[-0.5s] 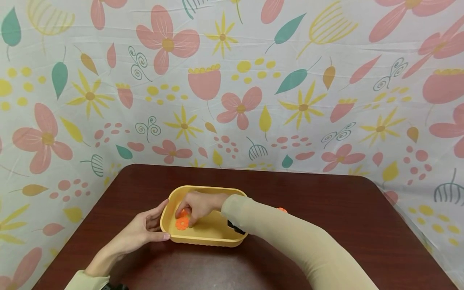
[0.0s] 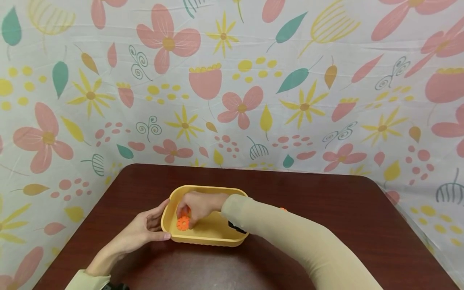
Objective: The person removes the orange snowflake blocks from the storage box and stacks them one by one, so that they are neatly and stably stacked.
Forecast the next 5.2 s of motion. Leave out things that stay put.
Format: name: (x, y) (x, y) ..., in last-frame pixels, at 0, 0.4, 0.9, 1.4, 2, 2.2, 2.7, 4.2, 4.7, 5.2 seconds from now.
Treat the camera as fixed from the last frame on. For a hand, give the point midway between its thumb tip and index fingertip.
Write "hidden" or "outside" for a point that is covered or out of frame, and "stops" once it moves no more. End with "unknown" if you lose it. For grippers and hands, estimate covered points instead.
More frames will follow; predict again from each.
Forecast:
orange snowflake block: (183, 223) (183, 224) (183, 223) (185, 222) (185, 223) (186, 219) (196, 208) (285, 209) (285, 212) (285, 214)
right hand: (192, 224) (192, 225) (192, 224) (193, 224) (192, 223) (193, 220) (205, 209) (293, 209) (293, 212) (292, 213)

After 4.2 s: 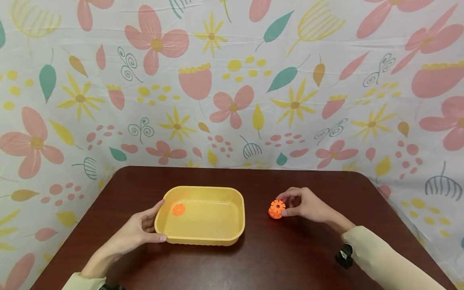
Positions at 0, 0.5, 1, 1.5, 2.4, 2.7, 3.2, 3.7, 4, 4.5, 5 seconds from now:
right hand: (286, 207) (286, 210) (286, 211) (285, 212) (285, 212) (286, 213) (285, 206) (264, 204) (248, 203) (222, 209) (204, 209)

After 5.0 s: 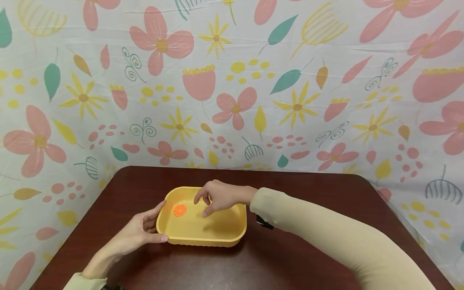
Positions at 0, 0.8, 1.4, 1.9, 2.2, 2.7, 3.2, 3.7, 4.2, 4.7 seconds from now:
orange snowflake block: (180, 210) (180, 210) (180, 210) (180, 213) (181, 216) (178, 222) stops
right hand: (206, 210) (193, 212) (188, 211) (188, 216) (189, 218) (187, 223) stops

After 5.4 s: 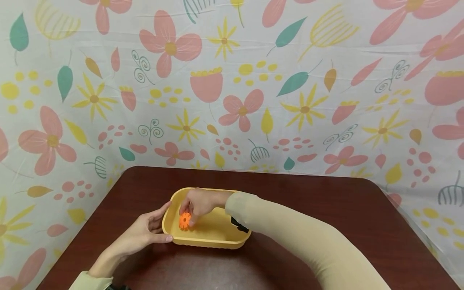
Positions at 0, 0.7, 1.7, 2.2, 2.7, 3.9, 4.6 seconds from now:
orange snowflake block: (186, 220) (208, 208) (267, 201) (283, 208) (285, 214) stops
right hand: (192, 221) (216, 210) (275, 203) (290, 209) (293, 215) stops

